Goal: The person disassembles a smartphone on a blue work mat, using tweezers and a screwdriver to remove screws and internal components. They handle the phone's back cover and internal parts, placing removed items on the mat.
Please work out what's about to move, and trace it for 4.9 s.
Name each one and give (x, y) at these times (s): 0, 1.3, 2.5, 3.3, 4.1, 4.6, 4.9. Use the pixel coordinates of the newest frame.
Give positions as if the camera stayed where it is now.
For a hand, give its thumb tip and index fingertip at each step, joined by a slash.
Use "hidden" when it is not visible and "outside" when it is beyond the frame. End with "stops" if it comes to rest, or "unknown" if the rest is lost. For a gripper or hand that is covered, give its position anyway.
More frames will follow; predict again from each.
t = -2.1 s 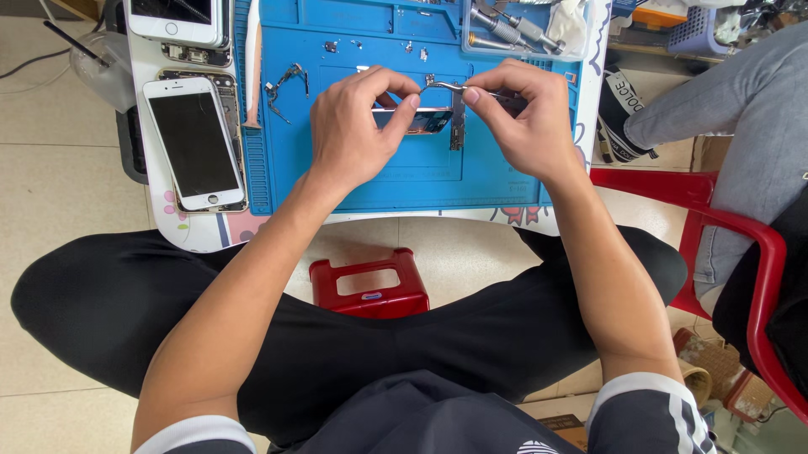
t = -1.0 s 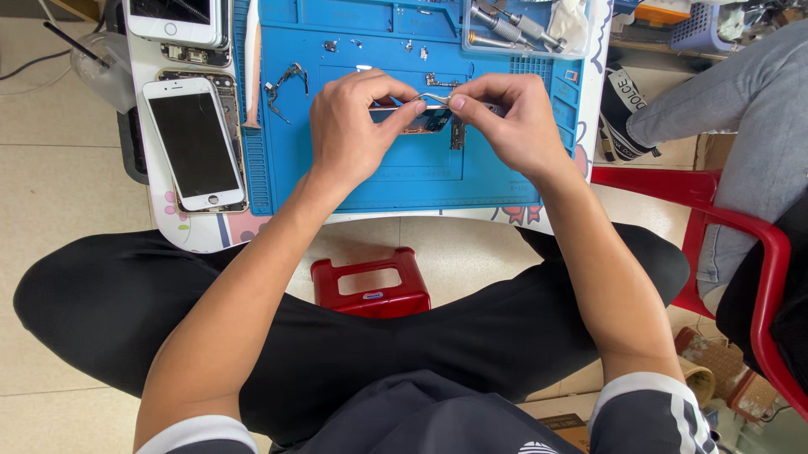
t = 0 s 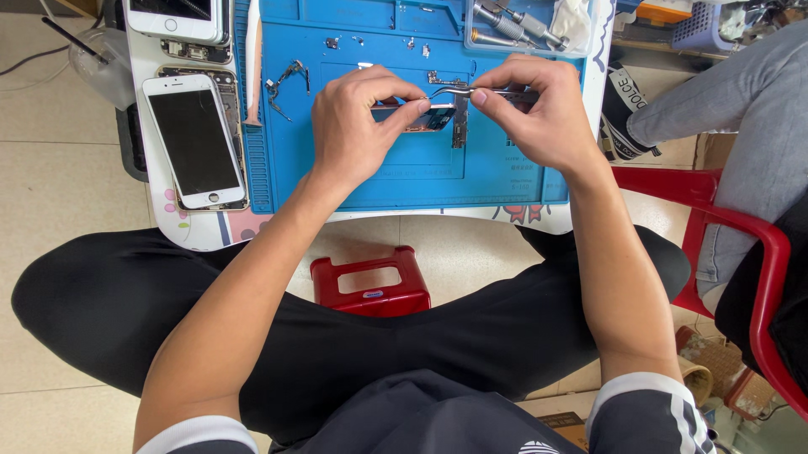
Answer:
curved metal tweezers: (487, 92) (449, 133) (449, 150) stops
left hand: (428, 98)/(424, 104) (369, 116)/(381, 118) (387, 124)/(382, 117) (385, 126)/(385, 124) (383, 121)/(387, 124) (390, 127)/(388, 120) (389, 125)/(387, 121)
right hand: (472, 90)/(470, 95) (435, 124)/(433, 132) (437, 150)/(441, 140) (433, 146)/(435, 144) stops

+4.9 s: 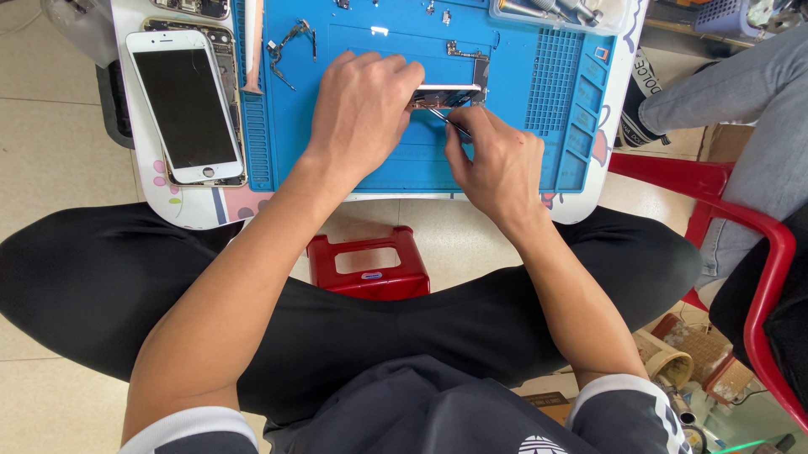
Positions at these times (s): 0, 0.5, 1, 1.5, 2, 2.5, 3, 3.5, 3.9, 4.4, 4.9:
curved metal tweezers: (462, 130) (457, 128) (463, 129) (561, 93) (515, 117) (568, 82) outside outside outside outside (557, 12)
left hand: (402, 100)/(401, 96) (399, 100)/(401, 96) (401, 100)/(401, 96) (398, 97)/(399, 100) (399, 101)/(399, 101) (383, 94)/(409, 93) (382, 92)/(404, 101) (386, 88)/(409, 97) (387, 89)/(408, 98) (386, 87)/(409, 97) (451, 75)/(447, 71)
right hand: (454, 123)/(455, 121) (449, 123)/(450, 121) (455, 125)/(455, 121) (558, 90)/(558, 92) (512, 118)/(523, 117) (573, 50)/(556, 47) outside outside outside outside (516, 8)/(505, 33)

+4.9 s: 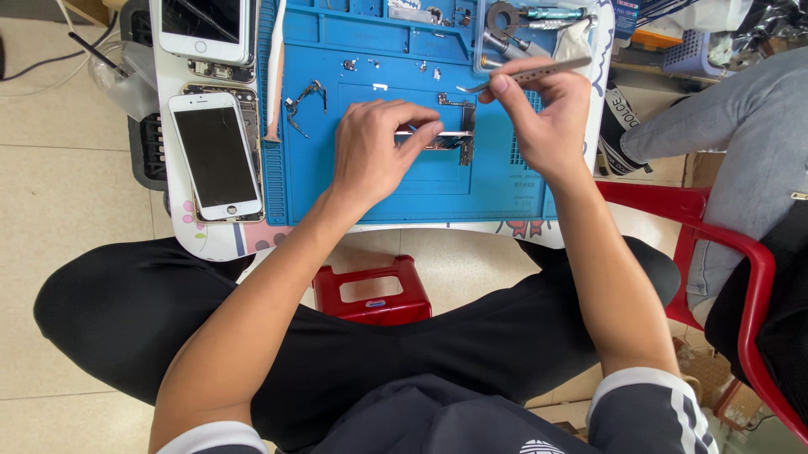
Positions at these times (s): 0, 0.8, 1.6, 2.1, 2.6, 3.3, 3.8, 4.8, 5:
curved metal tweezers: (528, 76) (509, 114) (502, 148) (496, 150) (526, 147) (463, 161) stops
left hand: (443, 125)/(440, 121) (446, 129)/(444, 128) (442, 125)/(441, 130) (441, 126)/(440, 130) (444, 129)/(440, 104) (405, 149)/(403, 143) stops
right hand: (494, 73)/(487, 91) (478, 114)/(472, 122) (472, 140)/(470, 137) (467, 145)/(466, 140) (493, 140)/(495, 132) (444, 156)/(441, 154) stops

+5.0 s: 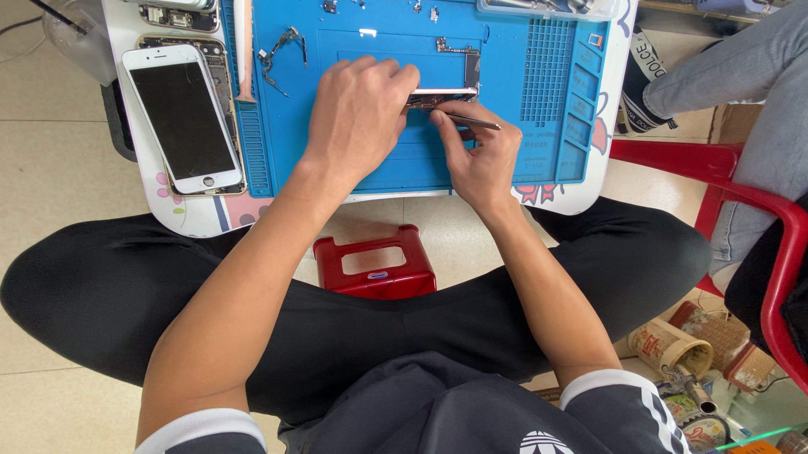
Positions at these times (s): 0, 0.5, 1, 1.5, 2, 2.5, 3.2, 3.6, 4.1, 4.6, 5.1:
curved metal tweezers: (462, 119) (476, 122) (534, 95) (512, 126) (510, 128) (510, 128) hidden hidden hidden hidden hidden
gray precision screwdriver: outside outside outside outside outside outside (494, 108) (463, 93) (452, 83) (446, 86) (442, 87)
left hand: (400, 109)/(396, 98) (392, 102)/(394, 100) (397, 105)/(395, 99) (395, 107)/(407, 92) (391, 97)/(396, 99) (396, 102)/(398, 96) (392, 95)/(401, 99) (392, 97)/(401, 99) (394, 94)/(395, 97) stops
right hand: (439, 113)/(435, 111) (447, 116)/(444, 116) (527, 102)/(526, 82) (505, 121)/(503, 96) outside outside (466, 103)/(466, 103) (443, 94)/(447, 96) (433, 86)/(446, 87) stops

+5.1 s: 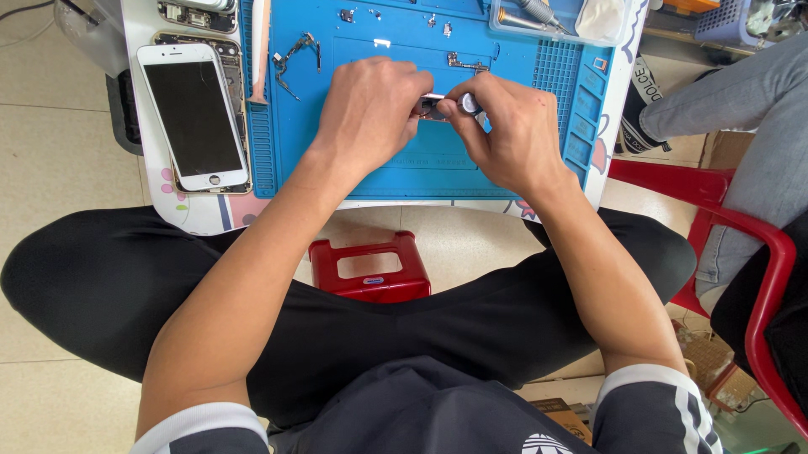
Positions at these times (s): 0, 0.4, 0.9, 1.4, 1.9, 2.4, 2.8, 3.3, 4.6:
gray precision screwdriver: (463, 103) (464, 103) (460, 101) (465, 100) (465, 103) (465, 103) (465, 104) (465, 103) (423, 86)
right hand: (447, 100)/(456, 104) (446, 100)/(455, 104) (443, 95)/(456, 99) (445, 95)/(460, 100) (446, 97)/(458, 102) (447, 99)/(459, 101) (446, 99)/(458, 102) (447, 98)/(461, 101) (431, 81)/(434, 80)

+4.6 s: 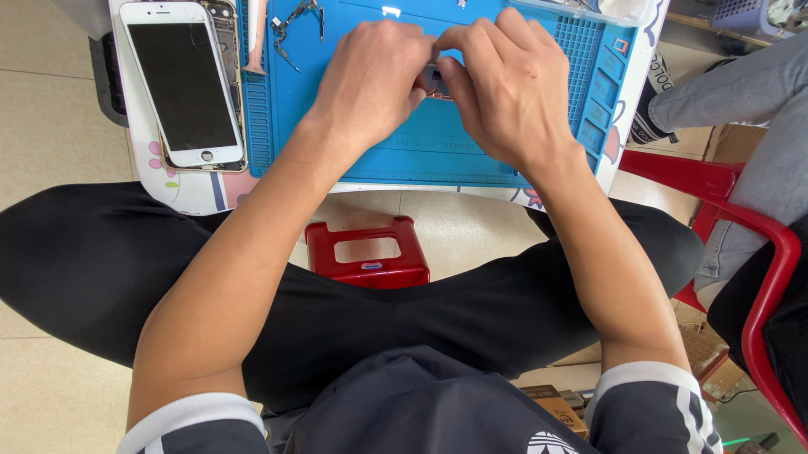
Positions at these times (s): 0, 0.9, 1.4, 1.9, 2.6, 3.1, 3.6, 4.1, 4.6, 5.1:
opened smartphone housing: (432, 81) (435, 79) (434, 80) (435, 79) (434, 80) (447, 83) stops
gray precision screwdriver: (437, 58) hidden hidden hidden hidden (520, 117) (436, 129) (434, 128) (431, 137) (437, 140)
right hand: (446, 52)/(449, 51) (462, 47)/(443, 46) (437, 43)/(445, 42) (466, 49)/(443, 37) (447, 46)/(441, 39) (503, 112)/(492, 114) (428, 119)/(430, 93) (435, 120)/(433, 95) (436, 125)/(428, 92) (440, 136)/(433, 96)

